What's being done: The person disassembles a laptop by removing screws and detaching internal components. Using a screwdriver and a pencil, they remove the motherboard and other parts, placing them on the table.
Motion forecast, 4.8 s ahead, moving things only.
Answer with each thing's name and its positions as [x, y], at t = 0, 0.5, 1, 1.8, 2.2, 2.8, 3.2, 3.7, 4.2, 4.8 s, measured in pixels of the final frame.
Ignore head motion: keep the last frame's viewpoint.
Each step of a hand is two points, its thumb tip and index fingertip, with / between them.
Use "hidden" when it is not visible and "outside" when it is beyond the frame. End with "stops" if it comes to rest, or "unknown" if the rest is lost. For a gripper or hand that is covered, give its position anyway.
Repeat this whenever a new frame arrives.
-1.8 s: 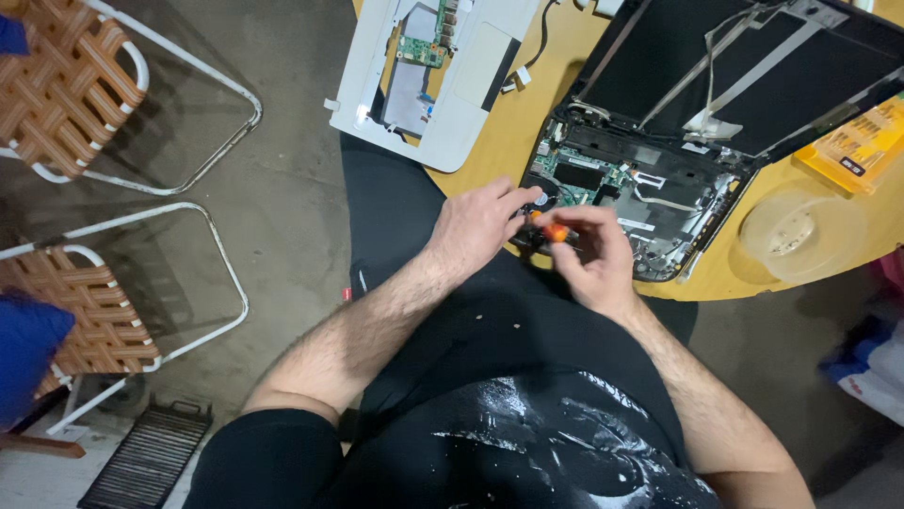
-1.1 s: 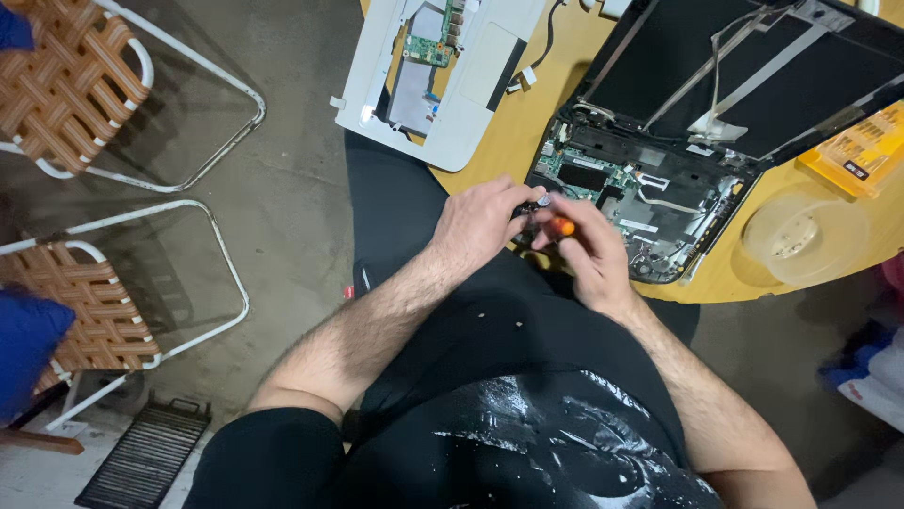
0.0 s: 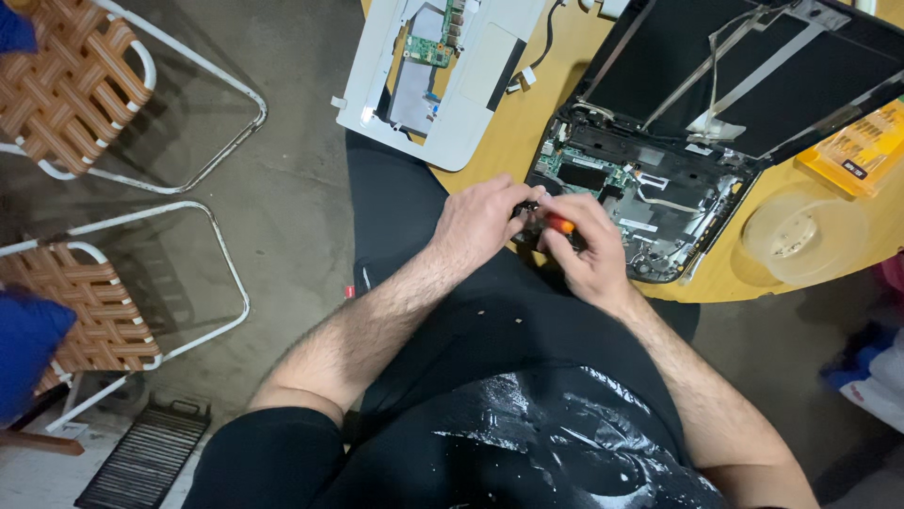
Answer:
orange-handled screwdriver: [555, 222] [559, 221] [558, 220] [570, 212] [582, 204] [589, 200] [610, 204] [615, 216] [591, 225] [563, 221]
left hand: [524, 217]/[532, 200] [526, 217]/[532, 199] [531, 217]/[531, 201] [528, 220]/[535, 197] [529, 218]/[538, 195] [531, 218]/[538, 195] [526, 201]/[537, 190] [523, 207]/[537, 181] [521, 207]/[534, 193] [524, 202]/[535, 189]
right hand: [549, 229]/[544, 202] [544, 232]/[558, 203] [547, 224]/[551, 207] [572, 215]/[573, 200] [587, 202]/[587, 191] [601, 195]/[596, 186] [576, 202]/[606, 189] [599, 212]/[589, 221] [562, 222]/[588, 223] [552, 220]/[550, 208]

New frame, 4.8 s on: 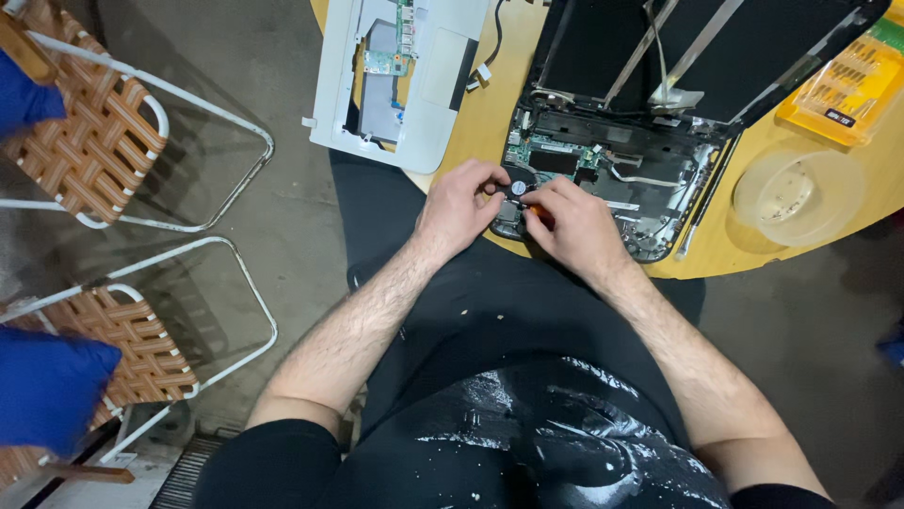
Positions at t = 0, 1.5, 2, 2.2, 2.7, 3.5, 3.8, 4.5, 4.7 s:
orange-handled screwdriver: [540, 211] [552, 209] [708, 227] [858, 251] outside [737, 248] [686, 218] [698, 205] [698, 205]
left hand: [500, 197]/[508, 183] [500, 194]/[513, 152] [508, 198]/[516, 161] [511, 195]/[517, 161] [500, 192]/[507, 156] [500, 187]/[498, 155] [503, 185]/[498, 156] [502, 180]/[494, 169] [503, 182]/[497, 172]
right hand: [528, 211]/[526, 199] [527, 202]/[528, 197] [627, 211]/[624, 200] [749, 222]/[749, 209] [819, 196]/[825, 195] [683, 250]/[668, 232] [631, 223]/[638, 196] [587, 234]/[601, 205] [582, 234]/[600, 209]

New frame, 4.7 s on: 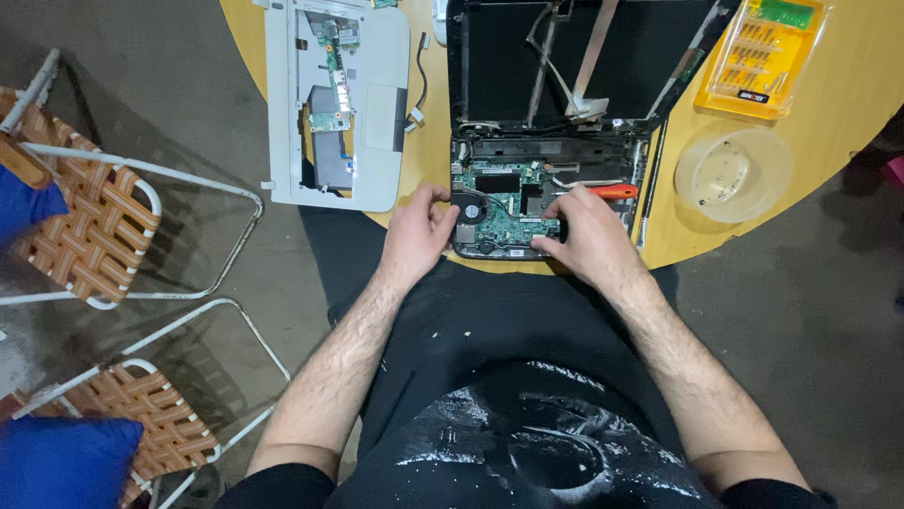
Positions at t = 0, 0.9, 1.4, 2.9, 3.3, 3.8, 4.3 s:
green laptop motherboard: [503, 212] [504, 216] [504, 215] [538, 235] [514, 256] [512, 269] [511, 281]
left hand: [453, 210]/[447, 201] [454, 211]/[449, 202] [454, 211]/[449, 203] [436, 197]/[441, 204] [473, 254]/[480, 247] [451, 273]/[455, 267] [453, 295]/[457, 271]
right hand: [537, 245]/[549, 219] [540, 232]/[537, 213] [545, 235]/[540, 214] [579, 254]/[572, 232] [555, 258]/[566, 240] [572, 241]/[577, 257] [575, 259]/[578, 273]

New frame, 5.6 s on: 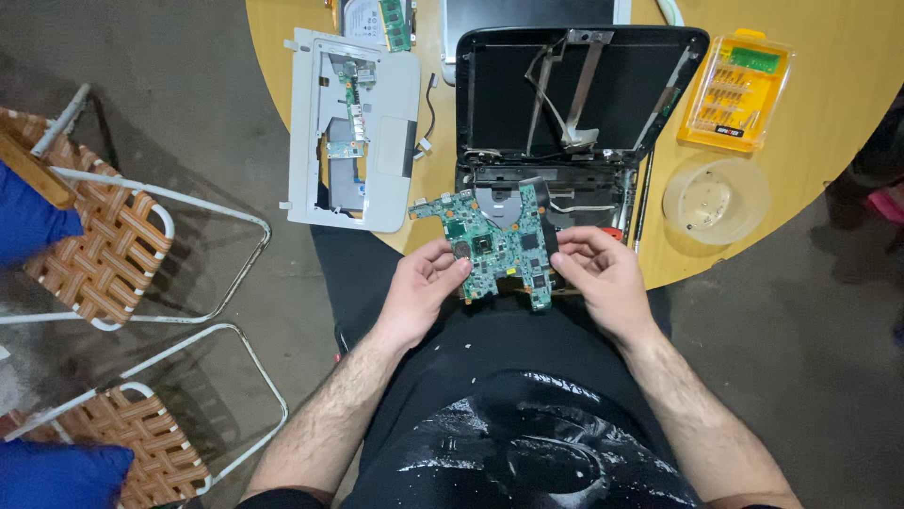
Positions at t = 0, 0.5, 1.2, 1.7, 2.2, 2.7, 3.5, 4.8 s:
green laptop motherboard: [497, 247] [497, 251] [515, 261] [514, 266] [449, 223] [363, 109] [403, 131] [390, 114]
left hand: [466, 265]/[470, 251] [464, 271]/[469, 255] [485, 274]/[492, 262] [458, 270]/[454, 229] [423, 281]/[424, 263] [353, 180]/[354, 162] [366, 162]/[365, 146] [385, 172]/[346, 140]
right hand: [556, 259]/[558, 234] [558, 261]/[555, 249] [589, 226]/[561, 239] [555, 257]/[555, 230] [478, 203]/[478, 172] [503, 256]/[495, 233] [522, 261]/[509, 246] [538, 264]/[533, 253]

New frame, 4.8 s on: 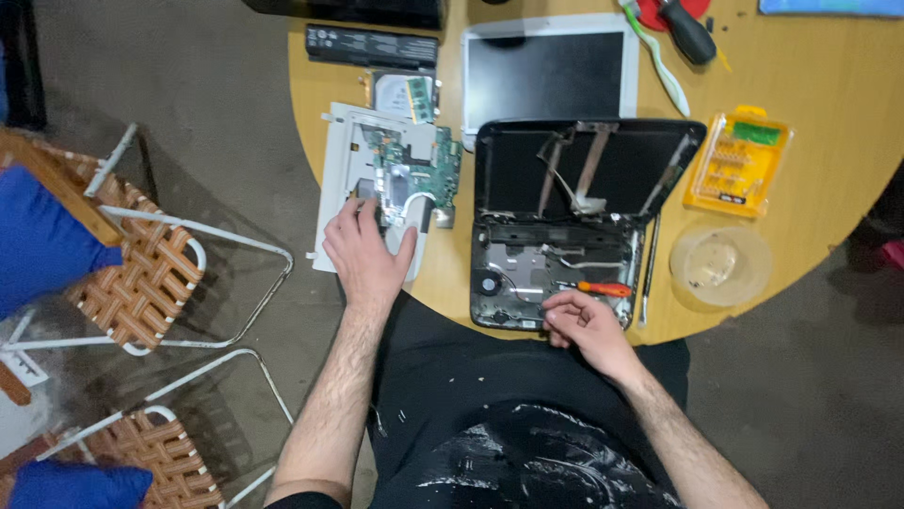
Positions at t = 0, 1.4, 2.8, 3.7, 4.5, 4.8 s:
orange-handled screwdriver: [600, 288] [605, 289] [502, 272] [474, 278] [488, 273] [484, 274]
left hand: [409, 230]/[374, 203] [494, 288]/[473, 263] [488, 281]/[468, 268] stops
right hand: [549, 317]/[545, 306] [620, 299]/[621, 285] [496, 276]/[499, 266] [473, 287]/[465, 279] [498, 279]/[491, 268] [498, 281]/[486, 268]

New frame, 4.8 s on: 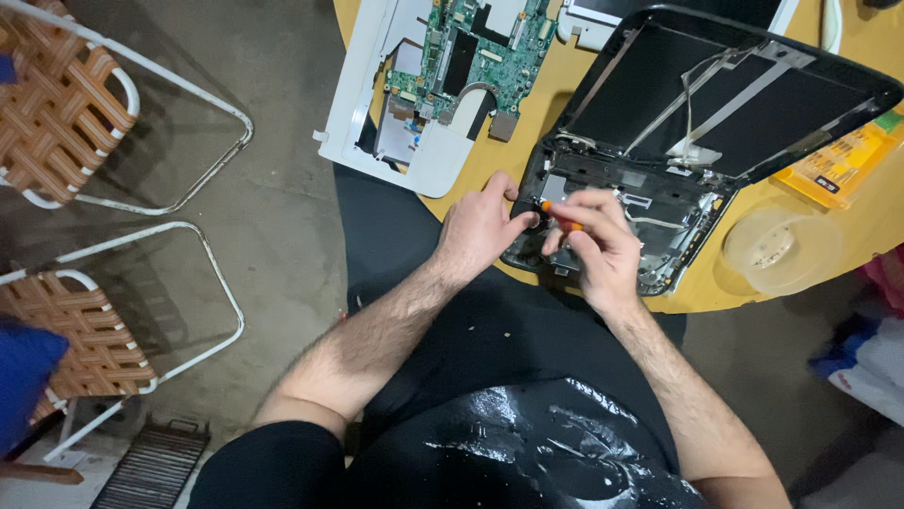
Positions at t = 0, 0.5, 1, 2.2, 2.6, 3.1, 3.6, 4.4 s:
orange-handled screwdriver: [561, 218] [570, 217] [569, 211] [561, 200] [538, 191] [529, 186] [529, 180] [585, 214]
right hand: [571, 229]/[557, 208] [553, 229]/[581, 202] [573, 220]/[565, 193] [551, 213]/[549, 197] [536, 204]/[546, 196] [532, 205]/[546, 202] [531, 205]/[546, 200] [569, 215]/[576, 204]

